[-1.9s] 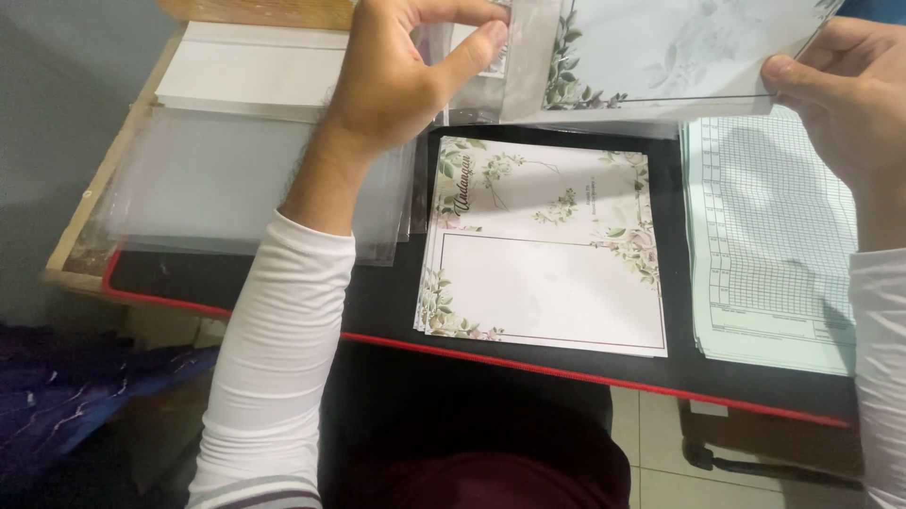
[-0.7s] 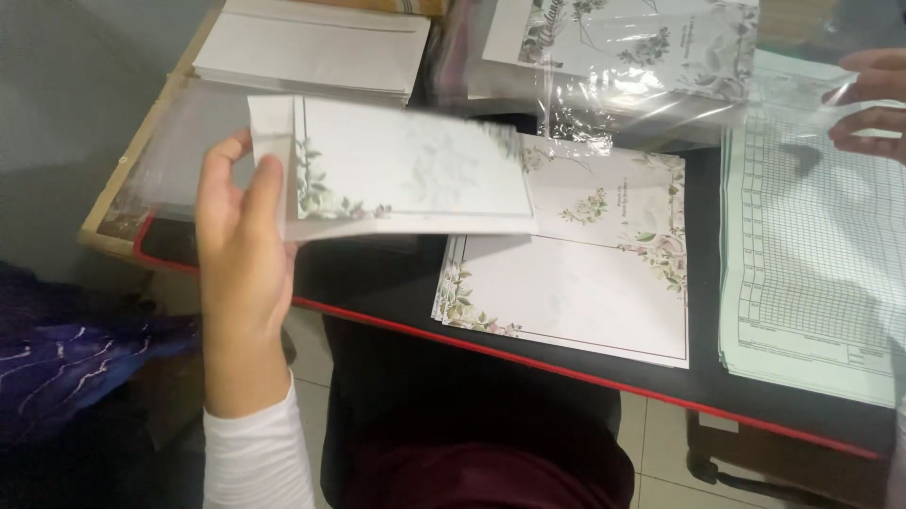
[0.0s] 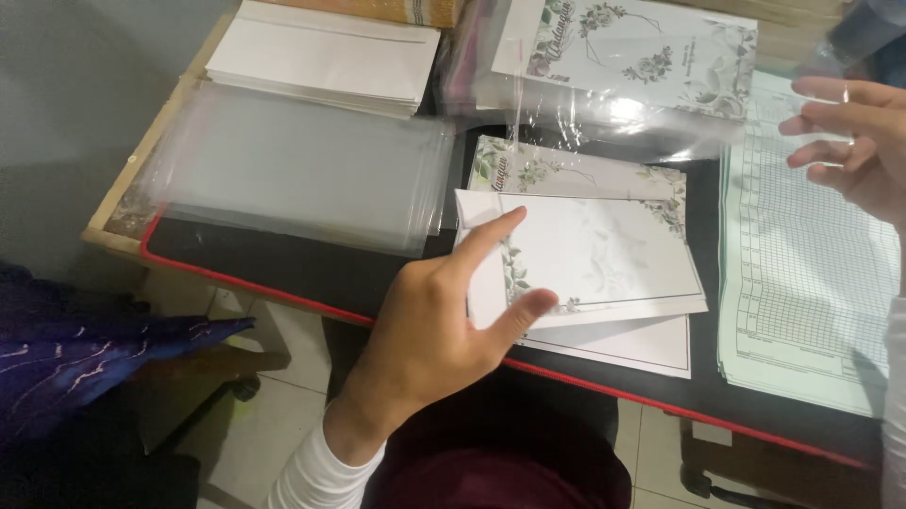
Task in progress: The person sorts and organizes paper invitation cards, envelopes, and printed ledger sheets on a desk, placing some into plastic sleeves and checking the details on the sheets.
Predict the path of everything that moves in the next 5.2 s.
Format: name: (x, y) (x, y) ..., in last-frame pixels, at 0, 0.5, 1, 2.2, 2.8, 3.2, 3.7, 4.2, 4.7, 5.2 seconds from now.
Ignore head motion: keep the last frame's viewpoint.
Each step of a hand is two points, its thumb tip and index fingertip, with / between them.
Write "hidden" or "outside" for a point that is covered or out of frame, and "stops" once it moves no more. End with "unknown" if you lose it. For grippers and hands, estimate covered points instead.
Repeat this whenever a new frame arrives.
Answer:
floral invitation card: (595, 254) (603, 260) (603, 260) (603, 260) (603, 260) (603, 260) (603, 260) (603, 260) (606, 267) (585, 234)
white envelope: (573, 262) (583, 272) (583, 272) (583, 272) (583, 272) (583, 272) (583, 272) (583, 272) (588, 279) (563, 248)
clear plastic sleeve: (651, 113) (621, 99) (626, 100) (515, 142) (295, 203) (293, 168) stops
left hand: (551, 306)/(513, 200) (475, 192)/(524, 150) (532, 176)/(561, 188) (441, 157)/(436, 155) (159, 214)/(181, 201) (278, 264)/(284, 216) (292, 242)/(277, 217) (309, 239)/(270, 187) (525, 284)/(498, 190) (469, 220)/(468, 197)
right hand: (808, 106)/(794, 86) (756, 123)/(742, 101) (760, 112)/(753, 90) (687, 154)/(657, 138) (671, 160)/(655, 134) (689, 158)/(661, 143) (641, 205)/(634, 176) (618, 294)/(597, 210) (630, 232)/(621, 216) (691, 201)/(688, 145)

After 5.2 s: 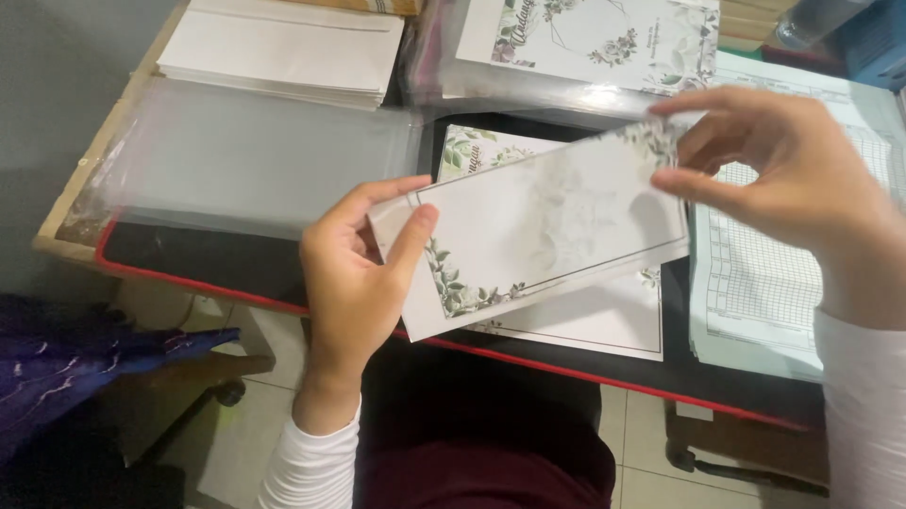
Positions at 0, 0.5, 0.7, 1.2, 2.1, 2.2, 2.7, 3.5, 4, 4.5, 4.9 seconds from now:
floral invitation card: (549, 219) (569, 286) (573, 291) (751, 202) (757, 222) stops
white envelope: (531, 235) (549, 291) (548, 295) (485, 256) (460, 235) (464, 234) (551, 245) (551, 232) (558, 232) (557, 245) (552, 252)
left hand: (434, 209)/(431, 187) (479, 251)/(475, 217) (466, 247)/(472, 221) (386, 206)/(397, 191) (399, 251)/(383, 185) (409, 254)/(390, 190) (459, 283)/(439, 251) (517, 269)/(484, 198) (463, 247)/(393, 167) (520, 278)/(507, 275) (522, 280)/(506, 280)
right hand: (656, 181)/(652, 125) (657, 243)/(613, 155) (631, 258)/(601, 229) (800, 158)/(778, 139) (844, 129)/(844, 111) (831, 116)/(827, 101) (658, 176)/(629, 129) (605, 208)/(579, 213) (627, 199)/(628, 242) (637, 207)/(593, 220) (626, 222)/(583, 232)

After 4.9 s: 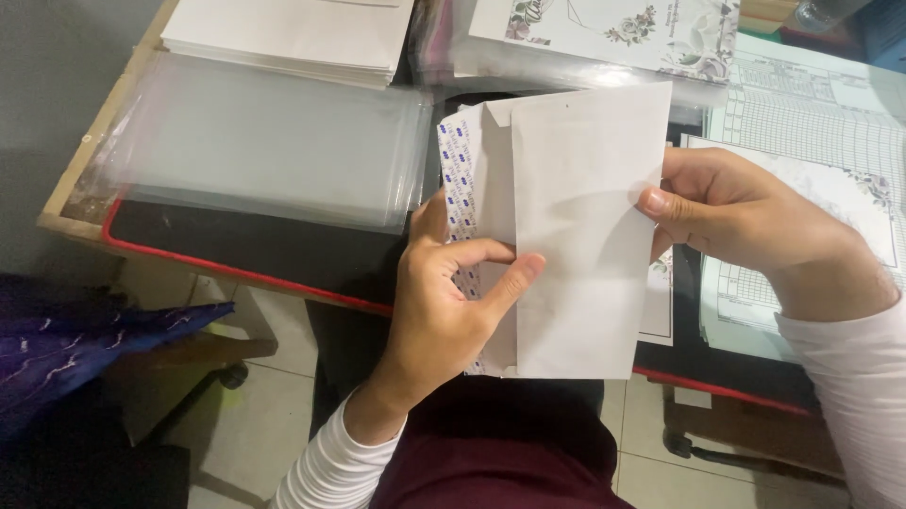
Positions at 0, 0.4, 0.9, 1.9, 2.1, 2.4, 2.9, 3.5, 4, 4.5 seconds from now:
white envelope: (569, 233) (575, 244) (771, 174) (592, 273) (575, 237) (534, 206) (315, 16) (300, 26) (304, 24) (297, 13)
folded green ledger sheet: hidden (504, 261) (523, 254) stops
left hand: (538, 262)/(521, 262) (515, 255)/(497, 265) (492, 225)/(485, 235) (477, 289)/(522, 256) (461, 251)/(443, 164) (403, 204)/(363, 125) outside (264, 70)/outside (266, 62)/outside (300, 31)/outside
right hand: (646, 203)/(599, 214) (638, 236)/(615, 256) (797, 117)/(794, 118) (692, 165)/(649, 167) (672, 144)/(658, 142) (659, 151)/(635, 119) (642, 197)/(598, 120) (680, 196)/(634, 144) (636, 207)/(598, 160) (602, 229)/(575, 203)

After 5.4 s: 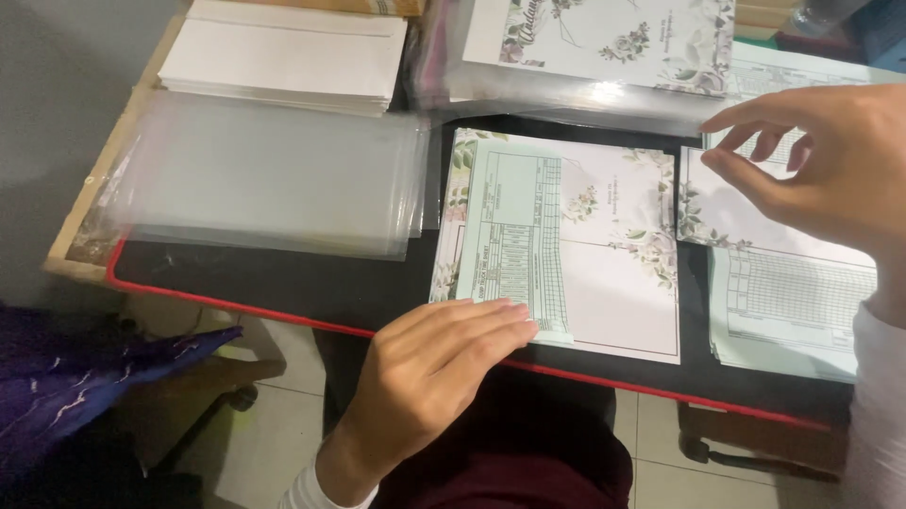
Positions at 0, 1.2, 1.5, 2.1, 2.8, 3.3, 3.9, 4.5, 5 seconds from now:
floral invitation card: (757, 212) (757, 212) (779, 204) (808, 193) (703, 243) (652, 278) (597, 312) (614, 272) (639, 288)
folded green ledger sheet: (520, 245) (532, 254) (511, 250) (507, 237) (303, 231) (312, 225) stops
left hand: (519, 335)/(530, 328) (536, 372)/(560, 368) (520, 378)/(545, 367) (522, 351)/(546, 338) (336, 330)/(357, 320) (559, 339)/(510, 212) (603, 310)/(519, 170) (518, 257)/(473, 173) outside
right hand: (705, 152)/(707, 136) (716, 245)/(725, 156) (719, 240)/(743, 151) (784, 121)/(774, 108) (663, 178)/(649, 175) (653, 169)/(643, 159) (623, 298)/(558, 158) (759, 229)/(674, 225) (769, 138)/(748, 146)

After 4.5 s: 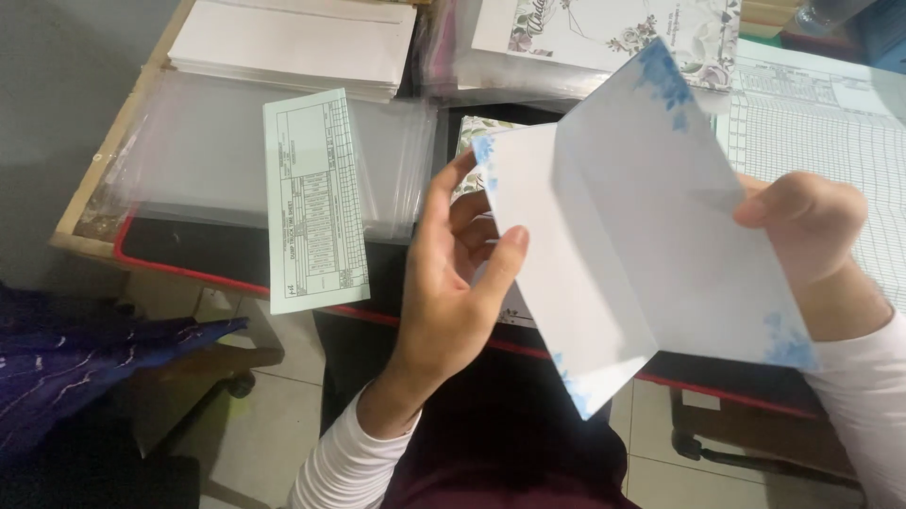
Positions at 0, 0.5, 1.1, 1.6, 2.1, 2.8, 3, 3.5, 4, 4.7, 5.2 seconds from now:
floral invitation card: (616, 240) (640, 255) (587, 234) (587, 312) (606, 278) (574, 229) (580, 229) (564, 233) (563, 233) (556, 232) (557, 229)
left hand: (522, 233)/(479, 151) (628, 497)/(652, 476) (575, 364)/(578, 375) (477, 376)/(471, 424) (412, 243)/(423, 205) (509, 338)/(491, 265) (509, 336)/(482, 276) (506, 334)/(480, 264) (507, 330)/(478, 267) stops
right hand: (756, 211)/(674, 205) (769, 125)/(749, 134) (697, 185)/(666, 101) (685, 205)/(646, 112) (643, 226)/(625, 221) (639, 223)/(697, 196) (641, 209)/(703, 180) (667, 190)/(686, 139) (672, 185)/(672, 130) (689, 170)/(680, 122) (620, 363)/(569, 218)

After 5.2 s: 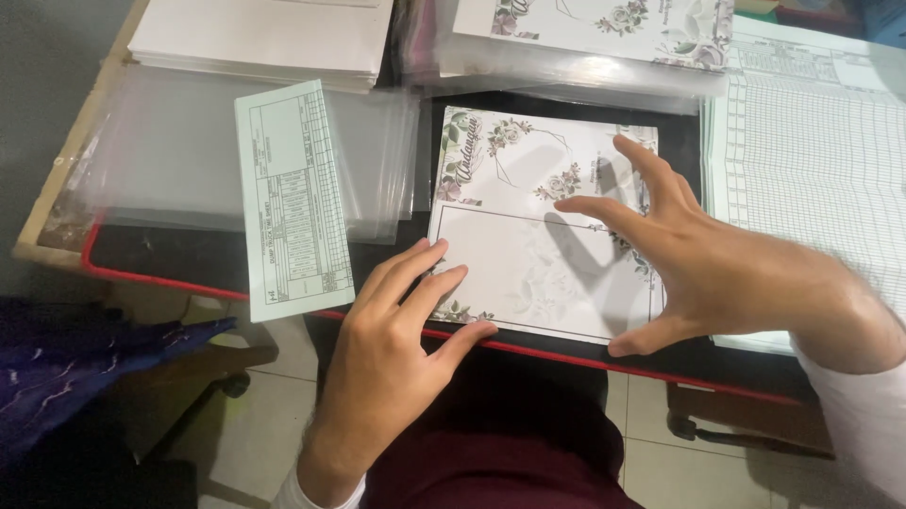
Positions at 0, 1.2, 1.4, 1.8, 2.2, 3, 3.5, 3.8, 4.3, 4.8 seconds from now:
folded green ledger sheet: (293, 199) (293, 199) (293, 199) (293, 199) (293, 199) (293, 199) (293, 199) (293, 199) (288, 206) (269, 208)
left hand: (492, 327)/(462, 269) (491, 323)/(471, 266) (488, 327)/(474, 272) (479, 326)/(470, 274) (480, 322)/(469, 274) (568, 359)/(552, 301) (566, 356)/(545, 305) (566, 356)/(535, 304) (335, 298)/(265, 271) (198, 298)/(174, 280)
right hand: (614, 360)/(558, 211) (633, 354)/(577, 212) (627, 351)/(571, 213) (623, 349)/(562, 233) (624, 349)/(565, 233) (570, 327)/(541, 219) (548, 249)/(517, 190) (536, 262)/(515, 226) (535, 258)/(526, 235) (531, 268)/(520, 233)

